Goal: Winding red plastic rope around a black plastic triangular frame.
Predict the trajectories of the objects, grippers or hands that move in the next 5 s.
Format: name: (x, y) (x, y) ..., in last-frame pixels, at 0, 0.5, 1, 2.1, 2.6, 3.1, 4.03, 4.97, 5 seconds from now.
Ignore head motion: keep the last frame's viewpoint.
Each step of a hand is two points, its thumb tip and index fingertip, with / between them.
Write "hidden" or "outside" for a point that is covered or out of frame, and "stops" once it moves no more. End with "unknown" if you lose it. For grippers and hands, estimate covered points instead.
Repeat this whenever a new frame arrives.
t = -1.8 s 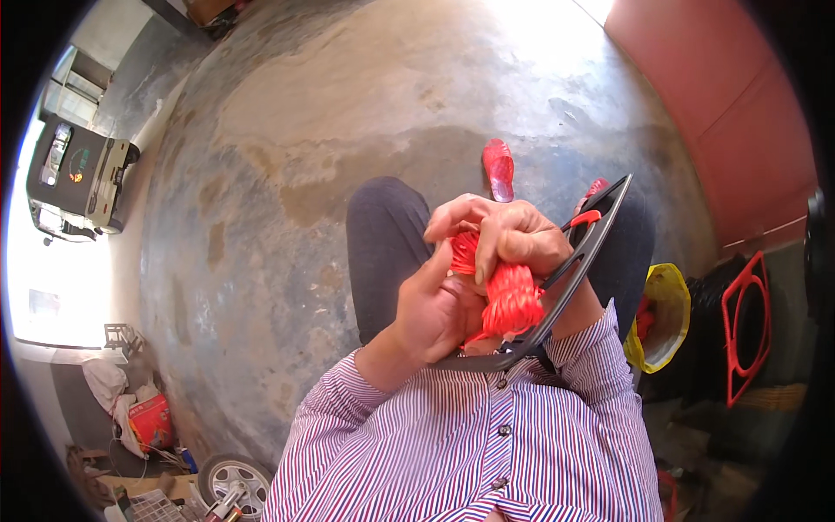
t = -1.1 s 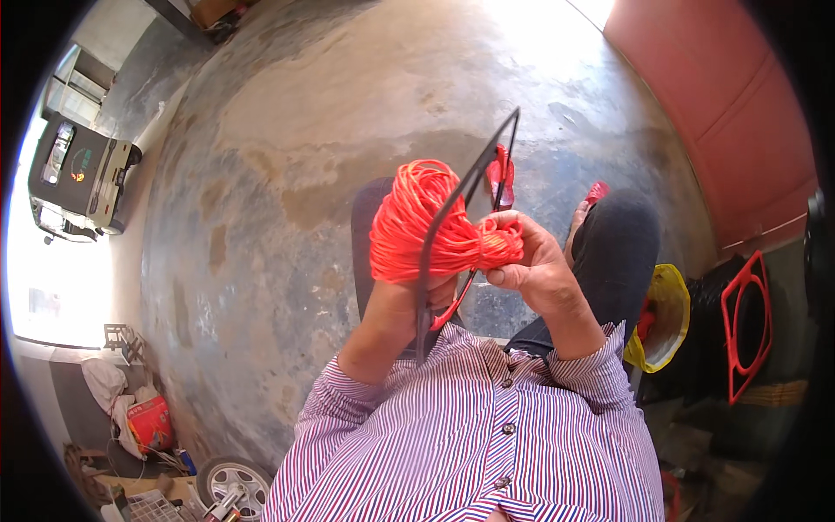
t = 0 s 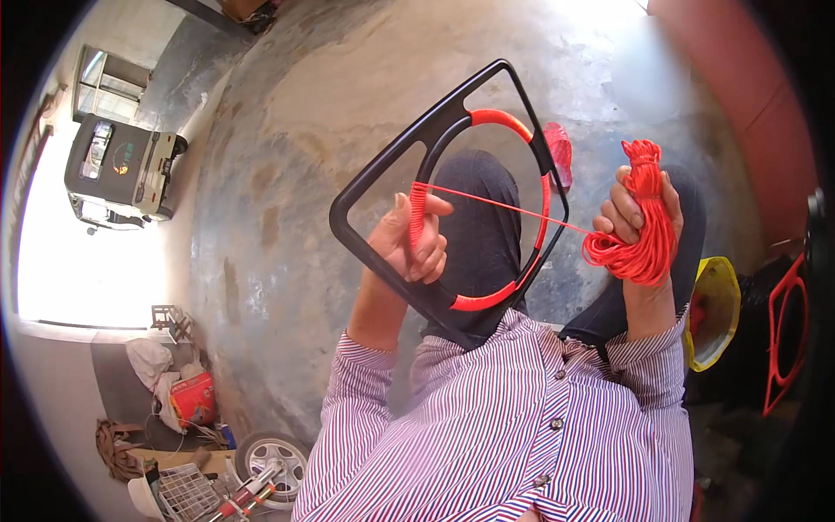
black plastic frame with red-wrapped ring: (463, 202) (467, 207) (463, 206) (457, 210) (460, 209) (459, 208) (468, 209) (501, 209) (502, 209)
bundle of red plastic rope: (639, 222) (633, 218) (628, 219) (632, 220) (633, 219) (628, 220) (573, 239) (556, 273) (554, 276)
left hand: (389, 197)/(442, 208) (405, 203)/(446, 222) (399, 198)/(435, 223) (395, 201)/(435, 226) (397, 202)/(437, 228) (401, 202)/(435, 232) (418, 215)/(463, 243) (466, 212)/(513, 246) (469, 212)/(514, 246)
right hand: (661, 173)/(630, 172) (652, 173)/(621, 173) (649, 174)/(620, 182) (651, 174)/(625, 181) (653, 173)/(628, 182) (643, 172)/(621, 187) (575, 216)/(546, 201) (563, 260)/(517, 228) (555, 267)/(514, 243)

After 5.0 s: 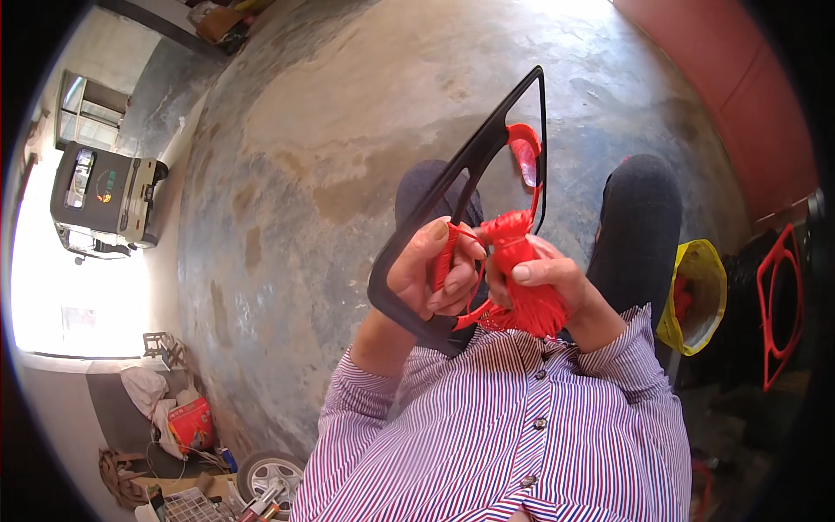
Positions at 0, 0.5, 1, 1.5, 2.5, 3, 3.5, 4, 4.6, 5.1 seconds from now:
black plastic frame with red-wrapped ring: (463, 215) (459, 216) (455, 216) (455, 216) (440, 219) (448, 217) (452, 217) (460, 219) (472, 221) (501, 228)
bundle of red plastic rope: (523, 277) (544, 265) (537, 277) (522, 303) (538, 281) (561, 264) (553, 264) (536, 266) (536, 263) (536, 253)
left hand: (431, 221)/(478, 251) (420, 220)/(471, 247) (415, 220)/(465, 245) (413, 217)/(460, 242) (398, 222)/(446, 239) (406, 217)/(455, 243) (411, 217)/(461, 250) (422, 226)/(476, 223) (436, 237)/(481, 216) (474, 256)/(498, 216)
right hand: (522, 268)/(482, 248) (541, 253)/(514, 243) (532, 264)/(494, 256) (514, 296)/(485, 287) (541, 272)/(517, 259) (566, 255)/(544, 237) (543, 248)/(531, 235) (519, 252)/(511, 246) (522, 243)/(515, 242) (534, 218)/(518, 213)

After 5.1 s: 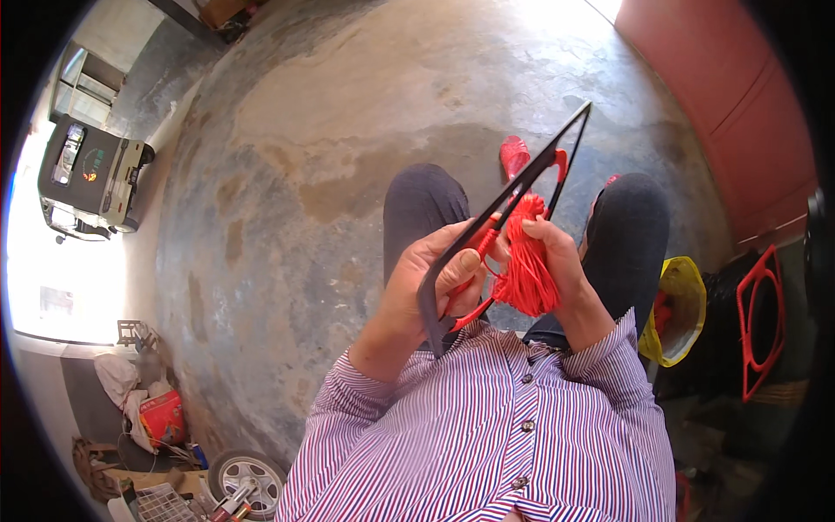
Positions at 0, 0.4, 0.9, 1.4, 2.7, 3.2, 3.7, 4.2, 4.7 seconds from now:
black plastic frame with red-wrapped ring: (498, 228) (560, 279) (585, 292) (574, 264) (487, 212) (468, 215) (474, 215) (469, 216) (497, 221)
bundle of red plastic rope: (526, 257) (503, 216) (529, 282) (505, 255) (489, 216) (601, 224) (528, 259) (531, 260) (518, 272)
left hand: (471, 254)/(494, 217) (459, 241)/(543, 269) (487, 249)/(522, 225) (478, 254)/(527, 223) (425, 242)/(474, 229) (405, 244)/(453, 190) (423, 244)/(462, 193) (435, 240)/(451, 200) (459, 241)/(500, 232)
right hand: (527, 223)/(511, 218) (539, 186)/(469, 171) (537, 264)/(498, 276) (503, 203)/(464, 201) (564, 218)/(531, 177) (629, 170)/(588, 157) (524, 228)/(496, 204) (522, 231)/(516, 220) (500, 238)/(496, 240)

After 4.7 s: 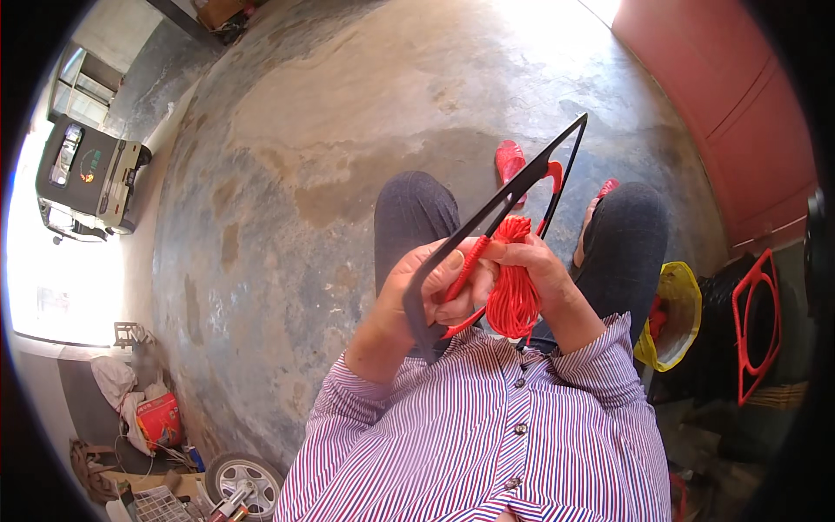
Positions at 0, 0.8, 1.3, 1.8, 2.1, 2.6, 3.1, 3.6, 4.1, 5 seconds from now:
black plastic frame with red-wrapped ring: (492, 232) (557, 270) (590, 308) (581, 289) (481, 226) (497, 230) (471, 232) (429, 231) (454, 235) (579, 303)
bundle of red plastic rope: (513, 281) (521, 224) (533, 298) (518, 280) (455, 227) (527, 226) (607, 235) (568, 238) (498, 263) (503, 262)
left hand: (454, 252)/(495, 243) (493, 271)/(542, 267) (485, 250)/(533, 243) (491, 310)/(526, 269) (464, 264)/(471, 242) (470, 280)/(493, 235) (435, 268)/(453, 205) (387, 251)/(399, 202) (409, 260)/(457, 238) (449, 255)/(541, 271)
right hand: (495, 248)/(491, 249) (539, 207)/(509, 191) (555, 291)/(535, 297) (535, 207)/(510, 200) (526, 248)/(495, 224) (588, 221)/(552, 190) (636, 190)/(599, 195) (582, 191)/(555, 199) (484, 238)/(486, 237) (520, 224)/(473, 251)

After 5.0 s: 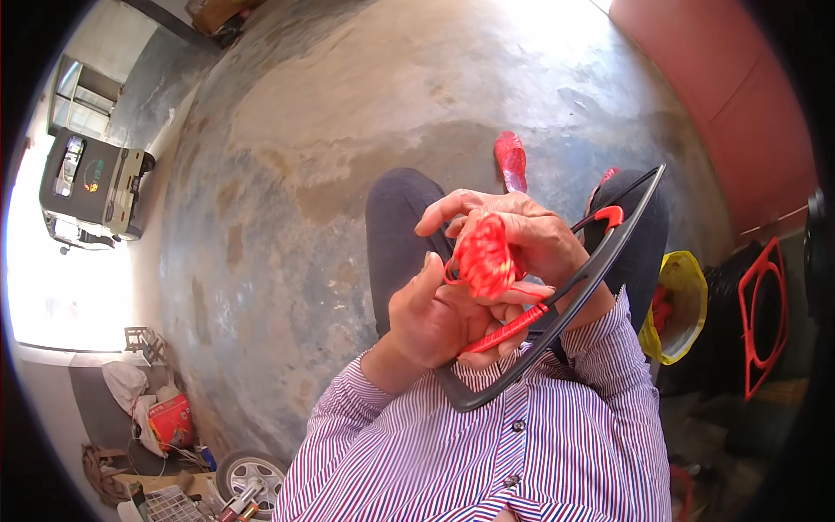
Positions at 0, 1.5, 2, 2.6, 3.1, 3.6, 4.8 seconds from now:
black plastic frame with red-wrapped ring: (569, 298) (480, 219) (488, 228) (477, 225) (471, 223) (479, 225) (526, 243)
bundle of red plastic rope: (485, 257) (424, 233) (453, 252) (592, 226) (543, 239) (533, 234) (526, 230)
left hand: (432, 251)/(531, 264) (440, 266)/(463, 243) (383, 246)/(465, 225) (384, 238)/(470, 210) (438, 254)/(460, 213) (447, 255)/(481, 250) (489, 281)/(517, 249)
right hand: (500, 218)/(456, 247) (444, 273)/(482, 213) (498, 288)/(513, 244) (627, 172)/(592, 166) (566, 183)/(532, 196) (556, 183)/(526, 195) (546, 178)/(514, 190)

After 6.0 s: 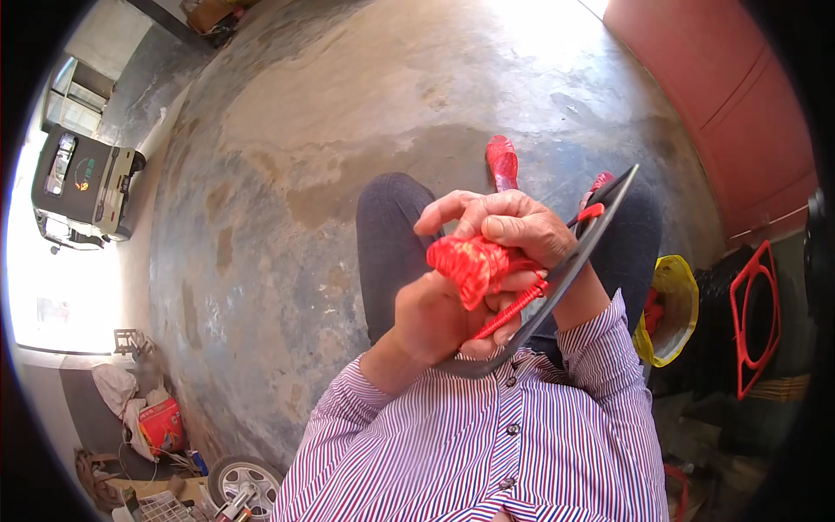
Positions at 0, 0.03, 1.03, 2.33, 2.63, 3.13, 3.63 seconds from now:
black plastic frame with red-wrapped ring: (555, 287) (558, 289) (458, 222) (480, 231) (488, 237) stops
bundle of red plastic rope: (470, 265) (472, 274) (430, 229) (549, 254) (577, 222) (582, 230) (572, 235)
left hand: (449, 264)/(524, 259) (451, 266)/(523, 261) (436, 254)/(447, 245) (466, 277)/(480, 218) (478, 284)/(491, 220) (485, 279)/(495, 218) (475, 280)/(489, 217)
right hand: (494, 216)/(462, 230) (494, 228)/(465, 244) (500, 247)/(472, 220) (609, 217)/(560, 201) (629, 172)/(583, 173) (619, 173)/(585, 181) (613, 177)/(579, 186)

